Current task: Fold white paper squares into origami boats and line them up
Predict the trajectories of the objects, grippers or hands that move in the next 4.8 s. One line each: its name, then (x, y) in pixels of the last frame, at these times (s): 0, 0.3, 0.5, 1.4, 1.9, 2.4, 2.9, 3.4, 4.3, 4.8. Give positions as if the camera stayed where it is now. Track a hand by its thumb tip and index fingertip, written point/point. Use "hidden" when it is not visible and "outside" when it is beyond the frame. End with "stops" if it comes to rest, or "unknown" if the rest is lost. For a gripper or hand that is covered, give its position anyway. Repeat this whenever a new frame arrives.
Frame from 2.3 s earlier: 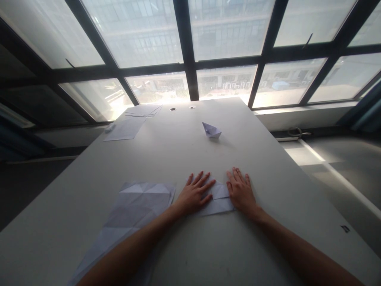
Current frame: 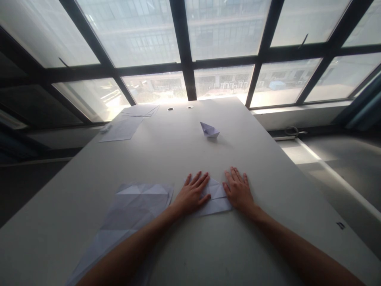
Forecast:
folded white paper sheet: (213, 196) (213, 197) (212, 197) (210, 199) (207, 189) (213, 192) (214, 192) (214, 199) (210, 195) (216, 198)

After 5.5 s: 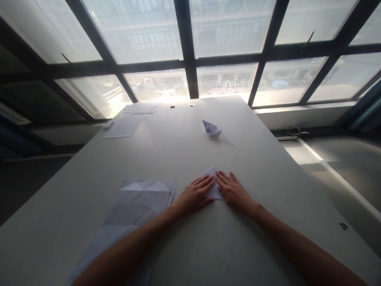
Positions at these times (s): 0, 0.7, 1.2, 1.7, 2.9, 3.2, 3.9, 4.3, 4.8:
folded white paper sheet: (214, 185) (213, 180) (214, 179) (213, 182) (213, 180) (213, 180) (211, 176) (211, 175) (212, 171)
left hand: (214, 201)/(216, 181) (211, 197)/(216, 184) (209, 191)/(212, 188) (201, 181)/(205, 173) (209, 191)/(209, 174) (210, 194)/(210, 174) (201, 182)/(210, 179) (201, 186)/(207, 175) (213, 196)/(215, 177)
right hand: (219, 188)/(213, 176) (218, 194)/(211, 184) (225, 189)/(219, 186) (229, 181)/(225, 175) (219, 187)/(221, 172) (218, 189)/(216, 174) (225, 182)/(216, 178) (227, 186)/(218, 175) (215, 193)/(212, 177)

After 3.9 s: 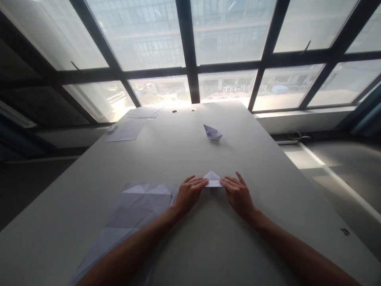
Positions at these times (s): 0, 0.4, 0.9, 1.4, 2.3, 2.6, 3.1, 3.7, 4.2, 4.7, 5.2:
left hand: (203, 186)/(211, 182) (202, 190)/(208, 178) (214, 200)/(216, 180) (214, 199)/(212, 179) (204, 187)/(209, 179) (205, 188)/(209, 178) (206, 184)/(207, 174) (200, 177)/(201, 173) (204, 183)/(204, 182) (204, 182)/(205, 183) (200, 179)/(200, 175)
right hand: (226, 186)/(217, 182) (228, 189)/(219, 179) (216, 197)/(213, 180) (217, 193)/(219, 178) (224, 186)/(222, 175) (223, 187)/(223, 172) (226, 181)/(224, 178) (230, 177)/(230, 179) stops

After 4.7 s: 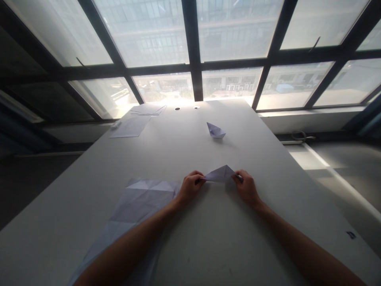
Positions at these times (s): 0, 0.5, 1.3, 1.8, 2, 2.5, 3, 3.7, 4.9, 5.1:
folded white paper sheet: (220, 175) (220, 176) (219, 178) (217, 170) (216, 169) (214, 168) (213, 167) (216, 168) (222, 177) (221, 183)
left hand: (206, 180)/(207, 181) (202, 177)/(202, 173) (207, 180)/(208, 183) (202, 175)/(202, 180) (201, 174)/(202, 177) (200, 172)/(201, 175) (199, 171)/(200, 174) (201, 172)/(201, 176) (209, 187)/(214, 176) (213, 197)/(216, 196)
right hand: (233, 175)/(232, 177) (233, 175)/(232, 177) (231, 177)/(230, 179) (243, 168)/(239, 166) (239, 170)/(237, 165) (237, 174)/(234, 174) (236, 177)/(233, 172) (236, 173)/(234, 174) (239, 171)/(239, 167) (236, 174)/(235, 169)

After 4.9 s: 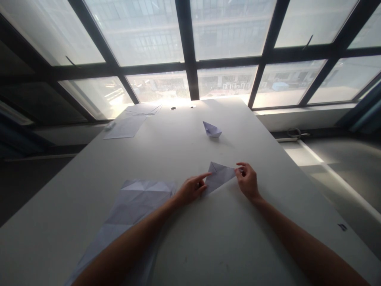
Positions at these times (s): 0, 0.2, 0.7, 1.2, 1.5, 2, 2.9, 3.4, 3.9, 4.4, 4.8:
folded white paper sheet: (218, 176) (218, 181) (218, 184) (217, 185) (217, 185) (215, 187) (217, 185) (217, 185) (216, 187) (215, 189) (214, 191)
left hand: (206, 186)/(210, 175) (210, 196)/(213, 195) (211, 198)/(220, 187) (211, 199)/(218, 183) (210, 193)/(219, 183) (210, 197)/(218, 182) stops
right hand: (235, 169)/(236, 165) (232, 173)/(232, 168) (227, 178)/(226, 174) (222, 181)/(224, 169) (222, 180)/(225, 166) (207, 206)/(212, 176) (225, 178)/(230, 166) (226, 170)/(229, 160) (218, 144)/(218, 142) (215, 147)/(215, 142) (215, 179)/(212, 167)

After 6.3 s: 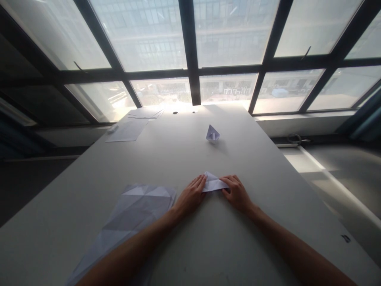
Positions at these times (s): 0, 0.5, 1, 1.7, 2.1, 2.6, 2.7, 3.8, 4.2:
folded white paper sheet: (213, 183) (214, 183) (208, 190) (211, 193) (217, 191) (214, 192) (212, 192) (214, 188) (213, 185)
left hand: (205, 192)/(209, 178) (203, 184)/(207, 175) (197, 180)/(200, 168) (208, 195)/(213, 180) (212, 203)/(219, 188) (213, 201)/(215, 181) (213, 201)/(214, 180) (213, 205)/(217, 191) (209, 192)/(214, 189)
right hand: (225, 189)/(218, 179) (223, 182)/(219, 175) (221, 189)/(210, 179) (214, 201)/(207, 185) (224, 186)/(222, 174) (218, 192)/(213, 179) (216, 197)/(211, 181) (224, 186)/(217, 183) (228, 190)/(218, 186)

